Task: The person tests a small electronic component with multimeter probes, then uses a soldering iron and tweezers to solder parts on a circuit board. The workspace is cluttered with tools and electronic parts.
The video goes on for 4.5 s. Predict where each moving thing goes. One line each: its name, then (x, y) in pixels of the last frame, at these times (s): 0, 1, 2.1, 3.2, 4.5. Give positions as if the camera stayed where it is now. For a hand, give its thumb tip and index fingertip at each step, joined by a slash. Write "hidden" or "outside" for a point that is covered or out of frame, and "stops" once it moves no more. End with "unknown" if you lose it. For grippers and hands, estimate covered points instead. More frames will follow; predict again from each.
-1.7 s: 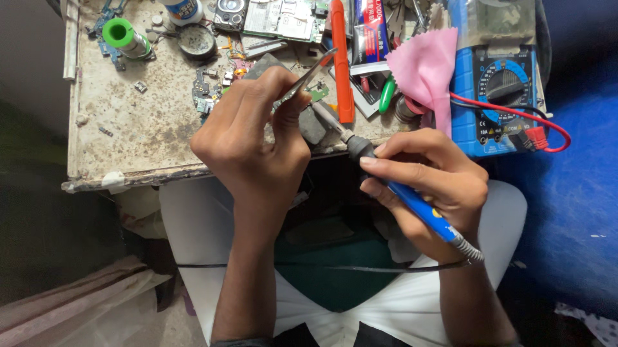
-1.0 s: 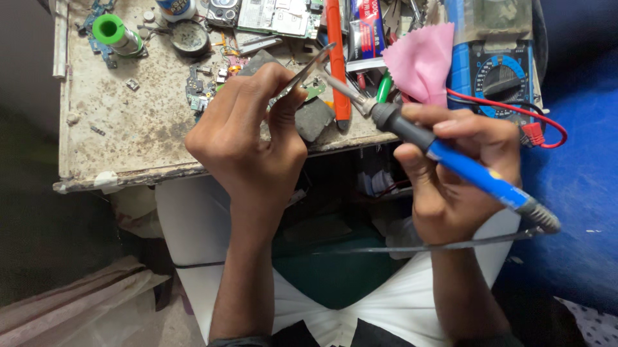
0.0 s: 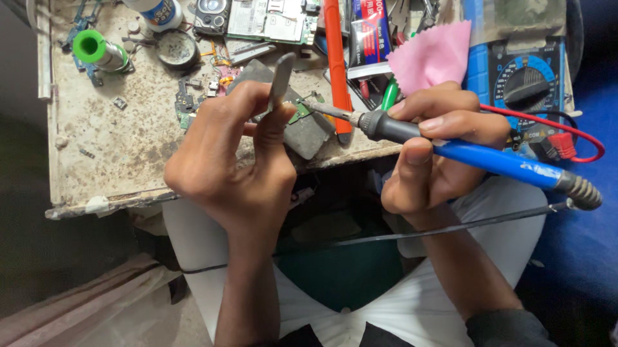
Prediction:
blue soldering iron: (446, 147) (475, 144) (464, 114) (463, 113) (469, 115)
metal tweezers: (278, 87) (249, 92) (237, 89) (246, 117) (248, 110)
small green circuit board: (300, 110) (311, 116) (309, 116) (315, 108) (311, 115)
left hand: (283, 92)/(271, 91) (277, 101)/(262, 92) (273, 102)/(256, 96) (270, 104)/(268, 91) (265, 108)/(272, 104)
right hand: (411, 147)/(439, 122) (443, 146)/(458, 122) (430, 112)/(442, 102) (428, 109)/(443, 102) (442, 112)/(449, 103)

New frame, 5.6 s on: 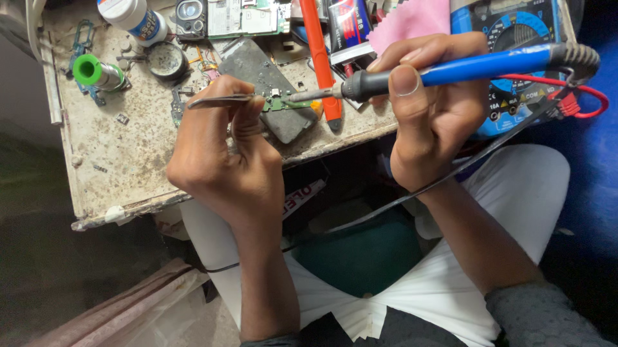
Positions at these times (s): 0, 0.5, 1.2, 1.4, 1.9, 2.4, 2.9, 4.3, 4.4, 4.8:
blue soldering iron: (435, 74) (435, 70) (430, 64) (436, 68) (435, 69) (452, 71) (444, 83) (446, 87) (455, 90) (450, 85)
metal tweezers: (228, 99) (228, 94) (225, 95) (234, 95) (243, 90) (235, 91) (234, 97) (226, 93) (232, 99) (226, 108)
small green circuit board: (280, 102) (280, 99) (274, 109) (279, 113) (276, 116) (283, 123) (286, 129) (278, 125) (283, 129) (293, 129)
left hand: (246, 101)/(244, 92) (241, 97)/(244, 95) (240, 99)/(230, 93) (249, 99)/(237, 93) (246, 112)/(239, 92) (254, 106)/(249, 105) (255, 112)/(249, 106) (243, 110)/(242, 105) (243, 127)/(240, 107) (254, 115)/(251, 116)
right hand: (400, 74)/(415, 70) (399, 73)/(415, 68) (403, 63)/(414, 60) (407, 66)/(416, 64) (406, 67)/(417, 59) (417, 70)/(430, 57) (412, 79)/(427, 73) (412, 81)/(418, 77) (418, 87)/(424, 83) (416, 81)/(430, 66)

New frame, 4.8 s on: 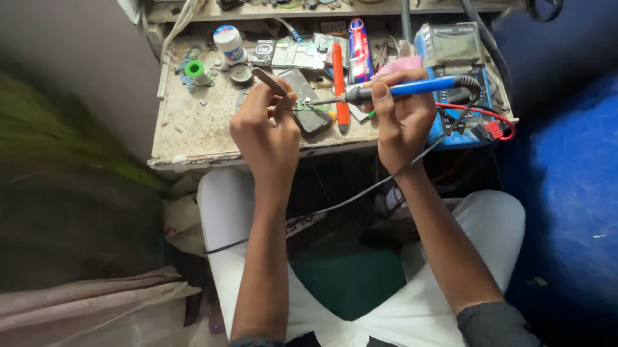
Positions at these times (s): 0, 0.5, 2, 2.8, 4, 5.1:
small green circuit board: (307, 105) (308, 105) (308, 101) (306, 99) (301, 92) (302, 93)
right hand: (377, 85)/(386, 81) (379, 87)/(387, 84) (380, 86)/(389, 90) (379, 86)/(387, 90) (370, 87)/(382, 91) (368, 92)/(384, 95)

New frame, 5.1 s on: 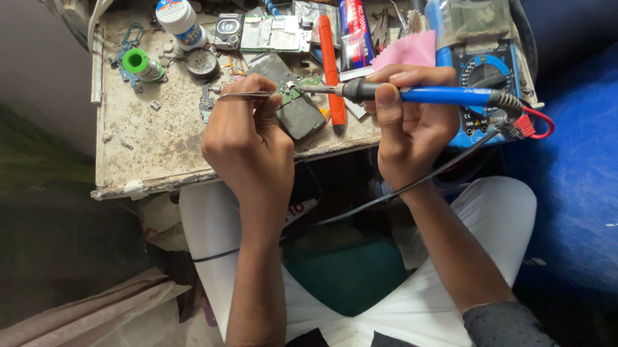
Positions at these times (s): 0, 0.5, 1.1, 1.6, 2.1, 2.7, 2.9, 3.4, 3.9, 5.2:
metal tweezers: (251, 95) (249, 97) (247, 96) (264, 96) (260, 99) stops

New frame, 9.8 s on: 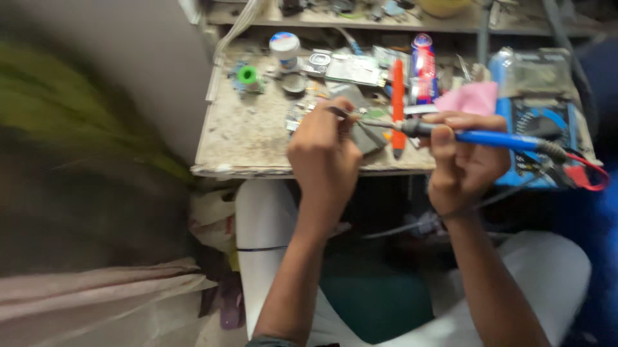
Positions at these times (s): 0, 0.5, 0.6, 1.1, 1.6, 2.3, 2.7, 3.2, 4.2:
small green circuit board: (366, 117) (372, 119) (373, 119) (372, 117) (373, 118) (374, 121) (375, 125) (374, 120) (374, 120)

